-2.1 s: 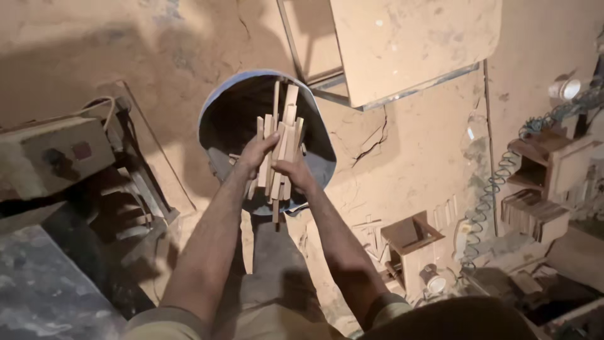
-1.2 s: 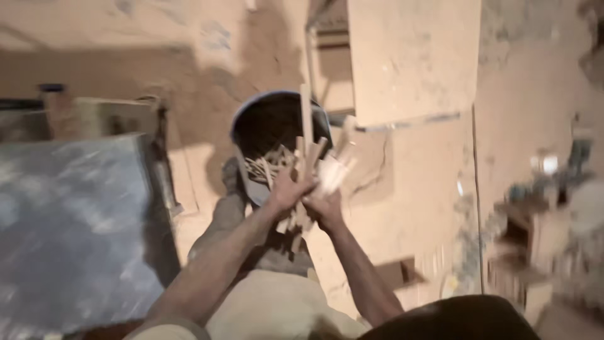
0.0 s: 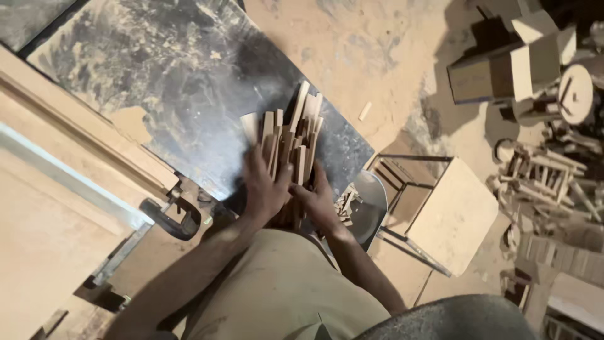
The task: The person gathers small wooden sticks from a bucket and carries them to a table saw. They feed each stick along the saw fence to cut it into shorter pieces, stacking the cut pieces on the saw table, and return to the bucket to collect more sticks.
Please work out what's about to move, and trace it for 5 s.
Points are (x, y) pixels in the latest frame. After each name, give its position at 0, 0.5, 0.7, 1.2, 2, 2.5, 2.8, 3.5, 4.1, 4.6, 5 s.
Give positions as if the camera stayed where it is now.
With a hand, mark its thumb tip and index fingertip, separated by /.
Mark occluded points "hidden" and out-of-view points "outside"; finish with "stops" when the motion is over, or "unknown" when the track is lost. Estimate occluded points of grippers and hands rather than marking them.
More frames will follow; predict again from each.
bundle of wooden sticks: (286, 156) (301, 154) (318, 143) (309, 159) (291, 161) (280, 171) (262, 178) (280, 169) (288, 152) (296, 143) (301, 143)
thin wooden stick: hidden hidden hidden hidden hidden hidden hidden hidden hidden (265, 134) (262, 151)
left hand: (291, 168)/(256, 143) (317, 153)/(314, 138) (322, 163)/(306, 138) (322, 185)/(303, 141) (316, 158)/(264, 124) (301, 174)/(257, 140) (277, 185)/(235, 149) (299, 168)/(254, 135) (301, 139)/(258, 116) (283, 154)/(265, 144) (274, 164)/(257, 154)
right hand: (292, 185)/(307, 159) (298, 174)/(299, 146) (309, 183)/(324, 131) (301, 186)/(311, 135) (306, 181)/(306, 131) (365, 162)/(372, 154) (296, 137)/(300, 127) (304, 124)/(308, 112) (327, 161)/(340, 137) (288, 177)/(315, 120) (289, 166)/(315, 108)

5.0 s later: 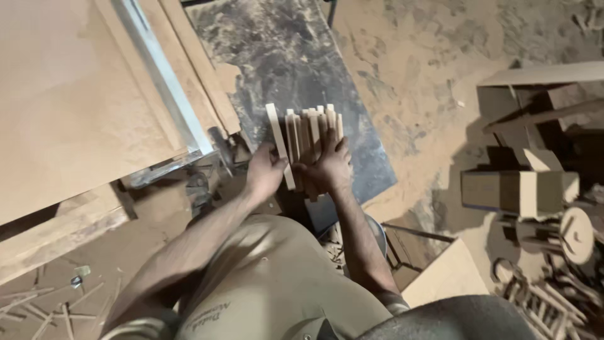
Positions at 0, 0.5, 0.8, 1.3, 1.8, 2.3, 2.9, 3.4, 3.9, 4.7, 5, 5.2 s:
bundle of wooden sticks: (314, 151) (312, 145) (313, 145) (313, 146) (314, 151) (316, 149) (318, 149) (303, 145) (317, 138) (317, 127) (317, 130) (318, 132)
thin wooden stick: (279, 144) (176, 108) (185, 110) (190, 107) (175, 70) (157, 30) outside hidden hidden hidden hidden hidden
thin wooden stick: hidden hidden hidden hidden hidden hidden hidden hidden (291, 136) (175, 94) (189, 99) (191, 97)
left hand: (285, 159)/(273, 147) (196, 119)/(177, 102) (204, 126)/(186, 95) (205, 132)/(189, 95) (192, 103)/(173, 64) (175, 65)/(158, 28) (155, 24)/outside (196, 45)/(196, 40) (292, 142)/(289, 120) (181, 98)/(179, 89) (192, 108)/(188, 88) (200, 119)/(188, 89)
right hand: (296, 167)/(337, 126) (291, 166)/(325, 116) (292, 165)/(326, 121) (293, 166)/(326, 124) (297, 171)/(328, 129) (297, 170)/(329, 132) (299, 172)/(333, 137) (288, 164)/(325, 125) (298, 144)/(332, 111) (299, 138)/(327, 101) (302, 142)/(328, 104) (303, 144)/(330, 107)

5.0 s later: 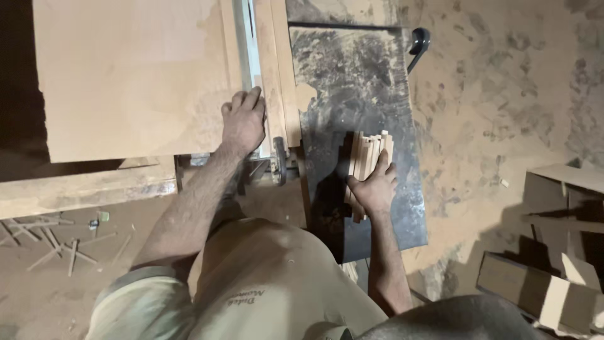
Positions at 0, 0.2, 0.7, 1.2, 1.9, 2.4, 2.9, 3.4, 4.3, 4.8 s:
thin wooden stick: (259, 109) (261, 108) (258, 73) (251, 34) hidden hidden hidden hidden hidden hidden
thin wooden stick: hidden hidden hidden hidden hidden (342, 161) (253, 106) (258, 109) (260, 57) (257, 27)
left hand: (259, 118)/(261, 99) (262, 130)/(260, 99) (258, 89)/(255, 59) (250, 52)/(250, 20) outside (347, 168)/(346, 160) (262, 115)/(254, 93) (262, 117)/(260, 97) (258, 76)/(257, 46) (254, 51)/(249, 19)
right hand: (350, 179)/(388, 150) (350, 181)/(388, 154) (351, 185)/(387, 160) (351, 189)/(387, 165) (346, 183)/(384, 165) (348, 177)/(386, 157) (346, 174)/(380, 151) (350, 176)/(385, 150) (355, 190)/(387, 162) (354, 189)/(385, 164)

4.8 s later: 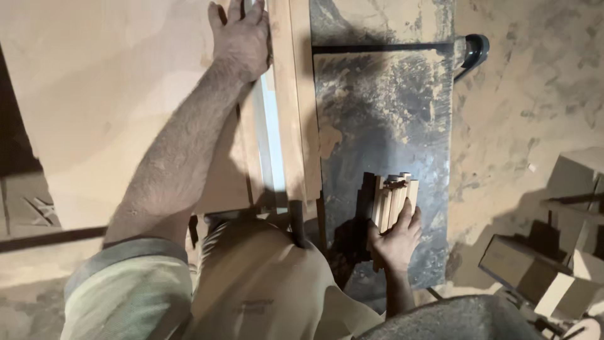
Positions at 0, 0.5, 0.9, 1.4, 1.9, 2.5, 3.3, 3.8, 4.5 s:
bundle of wooden sticks: (394, 215) (385, 212) (375, 208) (383, 202) (384, 197) (389, 201) (389, 205) (390, 208) (382, 208)
thin wooden stick: (267, 28) outside outside outside hidden hidden hidden hidden hidden
thin wooden stick: hidden hidden (357, 201) (362, 195) (360, 200) (266, 159) (272, 120) (265, 65) hidden
left hand: (264, 58)/(258, 15) outside (347, 138)/(344, 136) (364, 199)/(375, 177) (357, 198)/(367, 184) (270, 154)/(267, 145) (270, 137)/(269, 100) (264, 88)/(262, 48) outside
right hand: (373, 222)/(411, 200) (366, 222)/(406, 200) (366, 213)/(407, 195) (363, 208)/(412, 188) (363, 205)/(411, 186) (361, 206)/(412, 182) (364, 211)/(411, 188) (364, 218)/(410, 196) (367, 215)/(408, 197)

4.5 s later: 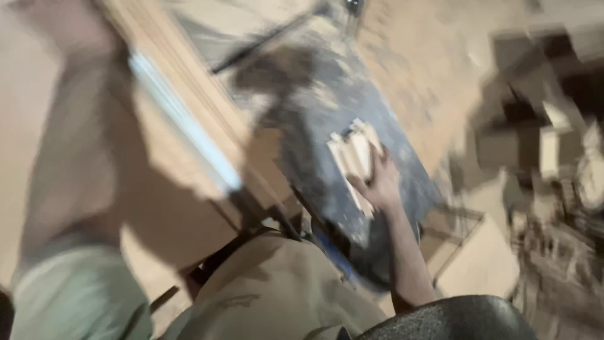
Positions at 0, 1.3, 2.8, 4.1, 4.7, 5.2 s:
bundle of wooden sticks: (359, 165) (356, 131) (370, 149) (359, 150) (351, 141) (351, 141)
thin wooden stick: hidden (213, 160) (166, 83) (108, 34) stops
thin wooden stick: hidden hidden hidden (329, 160) (305, 164) (230, 168)
left hand: (101, 9)/outside (222, 158)/(214, 149) (179, 96)/(149, 59) (330, 167)/(332, 144) (302, 175)/(300, 157) (232, 164)/(225, 155)
right hand: (350, 178)/(374, 143) (338, 143)/(364, 107) (355, 166)/(382, 131) (340, 167)/(376, 127) (331, 163)/(363, 117) (332, 157)/(362, 117)

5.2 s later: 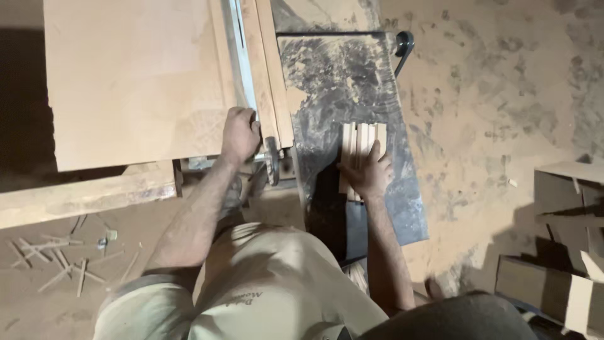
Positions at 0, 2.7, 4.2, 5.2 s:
bundle of wooden sticks: (362, 159) (360, 171) (367, 160) (370, 168)
thin wooden stick: (253, 127) outside hidden hidden
thin wooden stick: hidden (339, 167) (259, 130) (247, 54)
left hand: (256, 122)/(255, 112) (323, 136)/(324, 136) (257, 138)/(257, 116) (243, 67)/(244, 45)
right hand: (340, 167)/(380, 141) (352, 173)/(385, 154) (349, 169)/(378, 146) (351, 182)/(382, 161)

